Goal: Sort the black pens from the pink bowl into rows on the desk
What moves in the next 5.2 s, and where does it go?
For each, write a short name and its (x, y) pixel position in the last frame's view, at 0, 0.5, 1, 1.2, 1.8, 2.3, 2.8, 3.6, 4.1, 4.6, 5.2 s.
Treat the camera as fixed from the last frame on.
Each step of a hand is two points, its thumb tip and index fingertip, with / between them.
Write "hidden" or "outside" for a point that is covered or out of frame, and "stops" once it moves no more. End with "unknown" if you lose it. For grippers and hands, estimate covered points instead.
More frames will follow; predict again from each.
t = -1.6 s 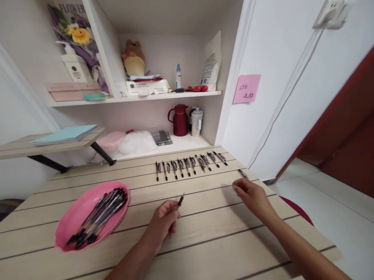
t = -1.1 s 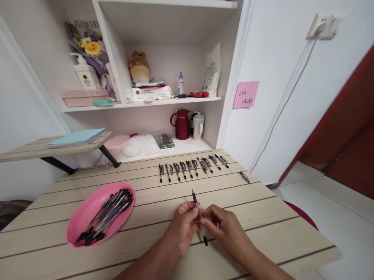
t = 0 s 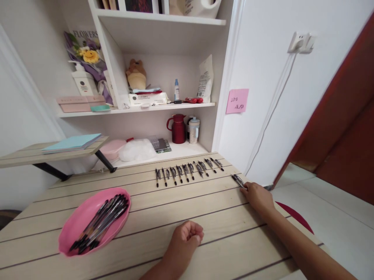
black pen: hidden hidden hidden hidden hidden hidden hidden hidden (180, 222) (180, 223) (182, 231)
left hand: (200, 242)/(203, 234) (200, 242)/(203, 235) (201, 241)/(203, 234) (202, 240)/(203, 233) (200, 241)/(202, 234) (199, 242)/(202, 234) (189, 230)/(192, 224) (106, 213)/(104, 217) (186, 213)/(183, 218) (187, 215)/(189, 219) (186, 219)/(190, 219)
right hand: (244, 190)/(245, 190) (247, 191)/(250, 193) (249, 193)/(253, 194) (248, 193)/(253, 194) (245, 191)/(249, 196) (244, 191)/(249, 195) (239, 206)/(246, 217) (218, 228)/(225, 240) (185, 201)/(183, 208) (184, 199)/(181, 205) (195, 192)/(196, 191)

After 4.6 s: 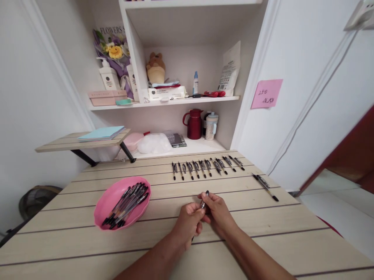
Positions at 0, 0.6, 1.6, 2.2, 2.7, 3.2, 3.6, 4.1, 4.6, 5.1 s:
black pen: (200, 215) (201, 222) stops
clear and black pen cap: hidden (218, 191) hidden hidden (213, 197) (231, 188) (232, 188) (239, 195) (242, 188) (252, 180)
right hand: (204, 192)/(200, 198) (215, 187)/(216, 186) (204, 193)/(205, 200) (206, 193)/(204, 199) (203, 197)/(205, 200) (222, 186)/(223, 190) (231, 188)/(233, 190) (238, 181)/(237, 183) (246, 193)/(246, 195) (255, 184)/(257, 184)

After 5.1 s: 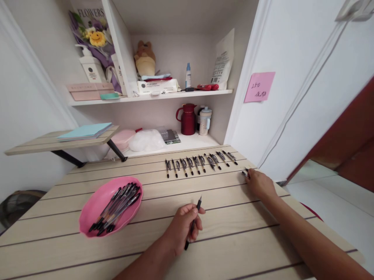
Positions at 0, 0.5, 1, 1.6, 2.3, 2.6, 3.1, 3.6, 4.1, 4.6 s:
black pen: (193, 222) (194, 223) (193, 223) (194, 223) (194, 223) (194, 223) (195, 218) (238, 181) (250, 183) (250, 183)
left hand: (198, 209)/(203, 213) (199, 209)/(204, 213) (199, 209)/(203, 213) (199, 209)/(204, 213) (199, 209)/(203, 213) (199, 209)/(204, 213) (195, 205)/(194, 204) (192, 202)/(196, 199) (196, 205)/(199, 204) (196, 205)/(199, 204)
right hand: (248, 179)/(249, 179) (260, 186)/(259, 187) (254, 186)/(258, 189) (253, 185)/(259, 189) (253, 183)/(258, 187) (254, 182)/(259, 188) (201, 231)/(201, 224) (245, 194)/(245, 198) (255, 190)/(257, 195) (256, 190)/(257, 192)

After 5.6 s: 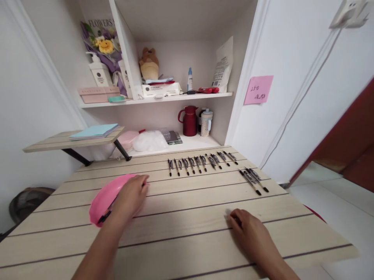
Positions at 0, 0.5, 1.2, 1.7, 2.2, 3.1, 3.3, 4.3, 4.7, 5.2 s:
black pen: hidden hidden (189, 208) (190, 211) (191, 215) (190, 219) stops
clear and black pen cap: hidden hidden hidden hidden (202, 184) (237, 176) stops
left hand: (149, 185)/(151, 182) (128, 197)/(127, 200) (196, 205)/(192, 205) (196, 205)/(198, 208) (195, 208)/(200, 205) (196, 210)/(200, 206) (196, 211)/(200, 207) (198, 214)/(201, 210) (198, 213)/(197, 210) (196, 209)/(196, 211)
right hand: (232, 216)/(233, 222) (228, 222)/(228, 227) (193, 189)/(196, 197) (194, 190)/(196, 199) (202, 183)/(200, 181) (240, 179)/(241, 181) (242, 177)/(241, 179) (241, 179)/(245, 183) (201, 194)/(203, 202) (198, 194)/(198, 201)

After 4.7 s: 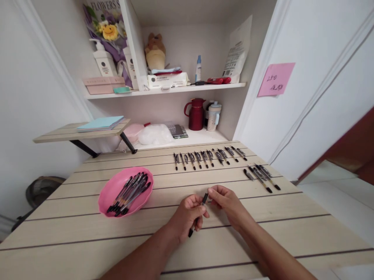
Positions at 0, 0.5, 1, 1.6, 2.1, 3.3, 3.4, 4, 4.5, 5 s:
black pen: (199, 214) (198, 214) (198, 213) (197, 213) (197, 213) (199, 213) (199, 213) (199, 207) (241, 177) (251, 180)
left hand: (206, 208)/(205, 205) (205, 204)/(204, 206) (204, 203)/(205, 205) (203, 201)/(205, 205) (203, 203)/(207, 204) (204, 204)/(209, 206) (204, 204)/(209, 206) (200, 198)/(199, 196) (200, 198)/(201, 193) (203, 202)/(204, 198)
right hand: (210, 189)/(212, 197) (207, 189)/(207, 196) (208, 189)/(205, 192) (206, 190)/(204, 192) (230, 185)/(232, 189) (257, 183)/(261, 188) (257, 183)/(261, 188) (211, 219)/(215, 227) (251, 192)/(250, 195) (257, 189)/(260, 195)

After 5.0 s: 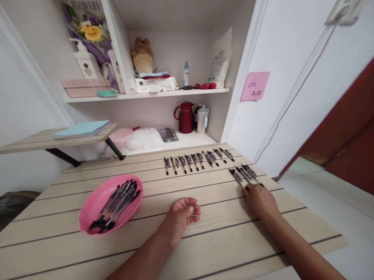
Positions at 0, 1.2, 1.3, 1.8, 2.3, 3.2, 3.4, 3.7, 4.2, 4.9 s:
black pen: hidden hidden hidden hidden (187, 205) (189, 213) (190, 213) stops
clear and black pen cap: hidden hidden hidden hidden hidden (217, 172) (232, 169) (229, 174) (229, 176) (229, 179)
left hand: (194, 208)/(195, 203) (191, 205)/(192, 199) (178, 200)/(180, 192) (117, 203)/(115, 206) (189, 210)/(185, 210) (193, 207)/(196, 198) (194, 208)/(196, 199) (194, 208)/(198, 200) (195, 210)/(199, 201) (196, 210)/(196, 206)
right hand: (244, 189)/(247, 194) (238, 194)/(241, 197) (228, 202)/(230, 207) (211, 219)/(212, 223) (197, 187)/(192, 191) (216, 172)/(214, 171) (232, 175)/(233, 175) (231, 179)/(233, 179) (233, 180)/(233, 181) (195, 190)/(198, 197)

